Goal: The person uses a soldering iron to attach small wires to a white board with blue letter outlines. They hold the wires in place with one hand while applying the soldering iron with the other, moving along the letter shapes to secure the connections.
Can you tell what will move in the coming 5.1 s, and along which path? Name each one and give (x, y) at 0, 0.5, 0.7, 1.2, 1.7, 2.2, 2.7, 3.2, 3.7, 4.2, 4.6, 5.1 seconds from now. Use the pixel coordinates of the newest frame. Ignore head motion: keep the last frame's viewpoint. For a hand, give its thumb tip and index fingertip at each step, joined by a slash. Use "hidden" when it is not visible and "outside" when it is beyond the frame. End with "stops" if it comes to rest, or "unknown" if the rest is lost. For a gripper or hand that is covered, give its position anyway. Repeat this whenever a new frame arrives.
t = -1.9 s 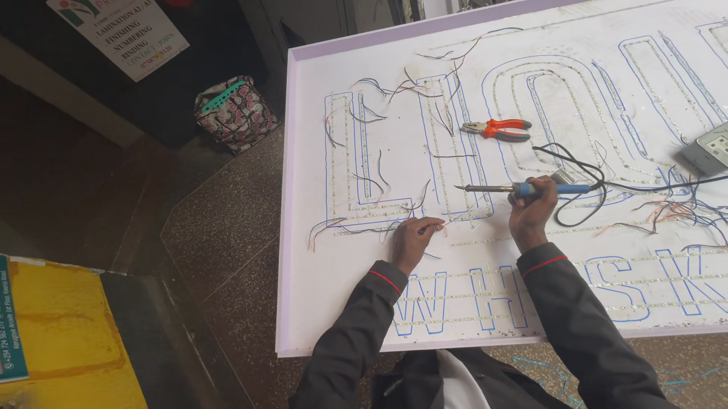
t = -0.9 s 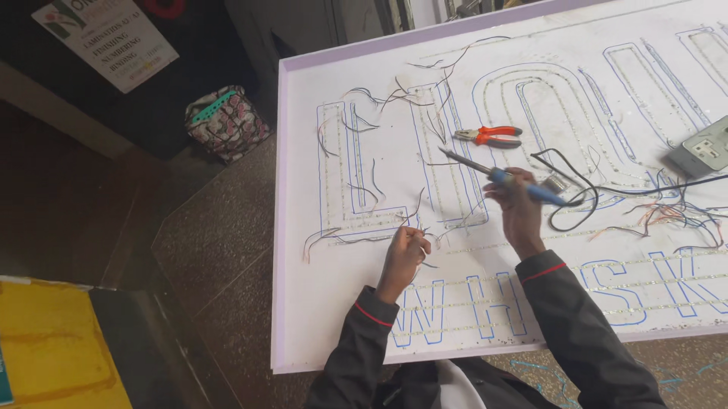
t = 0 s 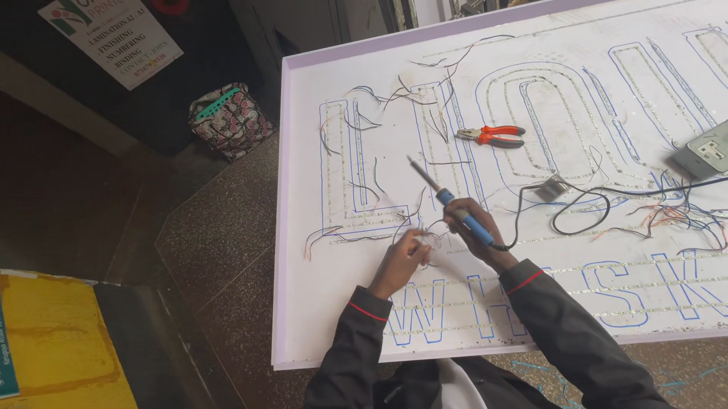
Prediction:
blue-handled soldering iron: (448, 200) (493, 172) (498, 172) (462, 189) (441, 206) (451, 201) (526, 199) (502, 211) stops
left hand: (427, 246)/(429, 238) (447, 278)/(445, 255) (440, 275)/(438, 268) (419, 215)/(426, 210) (426, 237)/(421, 241) (429, 238)/(431, 242) (432, 240)/(433, 242) stops
right hand: (447, 220)/(447, 211) (485, 189)/(491, 181) (489, 187)/(496, 180) (457, 208)/(461, 203) (441, 223)/(441, 219) (452, 215)/(454, 212) (538, 182)/(529, 188) (511, 195)/(503, 201) stops

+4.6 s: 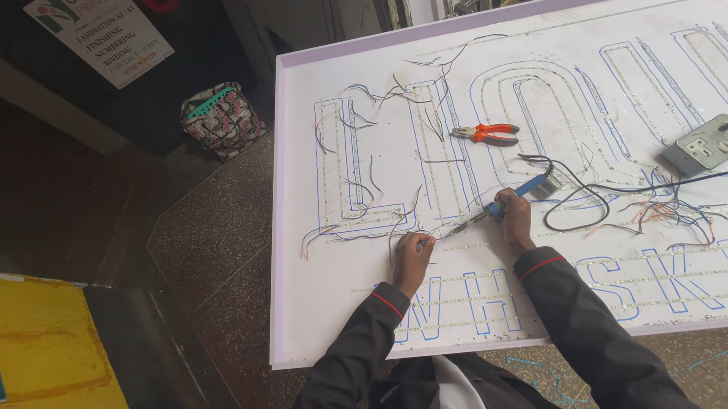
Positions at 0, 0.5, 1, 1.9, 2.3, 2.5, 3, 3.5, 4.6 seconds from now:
blue-handled soldering iron: (495, 209) (495, 208) (494, 208) (511, 200) (483, 199) (481, 201) (445, 198) (430, 204) (438, 187)
left hand: (434, 239)/(432, 242) (433, 238)/(431, 240) (433, 238)/(431, 240) (365, 221)/(370, 217) (378, 254)/(381, 252) (396, 267)/(393, 257) (379, 225)/(374, 228) (379, 234)/(376, 235) (381, 233)/(377, 234)
right hand: (503, 193)/(497, 200) (503, 194)/(495, 199) (501, 194)/(496, 202) (520, 180)/(518, 191) (498, 182)/(484, 193) (496, 183)/(483, 191) (447, 184)/(447, 192) (432, 188)/(433, 199) (442, 183)/(439, 179)

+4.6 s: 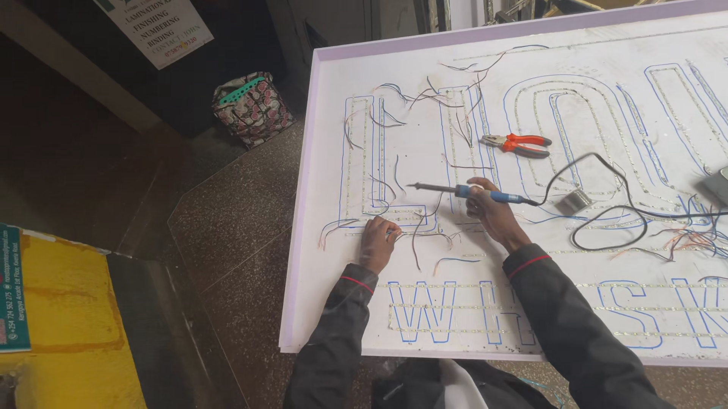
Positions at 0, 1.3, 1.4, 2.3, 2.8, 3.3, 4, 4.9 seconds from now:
blue-handled soldering iron: (465, 191) (453, 204) (454, 204) (453, 203) (454, 203) (456, 202) (465, 197) (626, 237)
right hand: (470, 187)/(467, 183) (459, 196)/(454, 200) (459, 196)/(454, 200) (458, 197)/(453, 199) (460, 195)/(455, 197) (462, 193)/(457, 196) (472, 185)/(467, 188) (646, 231)/(635, 235)

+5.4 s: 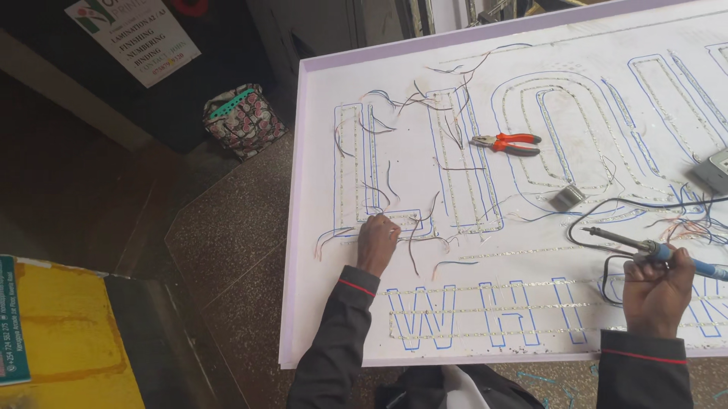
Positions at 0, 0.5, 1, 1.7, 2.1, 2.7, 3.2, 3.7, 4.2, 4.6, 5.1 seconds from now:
blue-handled soldering iron: (657, 250) (657, 252) (662, 254) (644, 249) (635, 253) (625, 251) (568, 216) (559, 201) (539, 208) (533, 204) (531, 207)
short dark red and black wire: (388, 180) (388, 180) (413, 152) (412, 172) stops
left hand: (398, 233)/(398, 231) (418, 235)/(416, 237) (403, 163)/(379, 147) (417, 212)/(412, 202) (415, 251)/(427, 248) (419, 278)/(424, 272) (456, 242)/(455, 247) (456, 213)/(462, 215) (416, 174)/(423, 176) (463, 224)/(461, 226) (463, 231)/(459, 232)
right hand: (680, 249)/(669, 255) (683, 250)/(673, 259) (686, 252)/(673, 262) (675, 246)/(660, 250) (669, 245)/(648, 250) (651, 242)/(638, 248) (576, 211)/(574, 210) (570, 190)/(564, 194) (546, 196)/(540, 199) (542, 192)/(537, 199) (538, 194)/(535, 202)

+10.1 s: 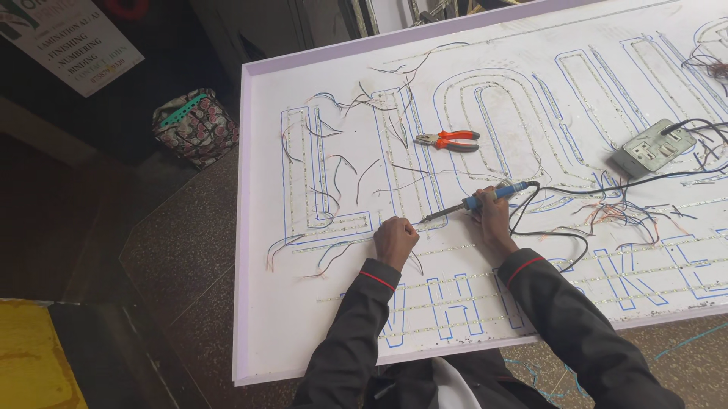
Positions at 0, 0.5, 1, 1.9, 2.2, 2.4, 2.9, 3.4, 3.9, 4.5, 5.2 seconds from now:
left hand: (409, 234)/(411, 237) (411, 235)/(412, 236) (414, 234)/(413, 236) (346, 183)/(343, 181) (341, 159)/(335, 152) (337, 159)/(332, 159) (339, 174)/(343, 177) (409, 237)/(412, 241) (409, 232)/(409, 231) stops

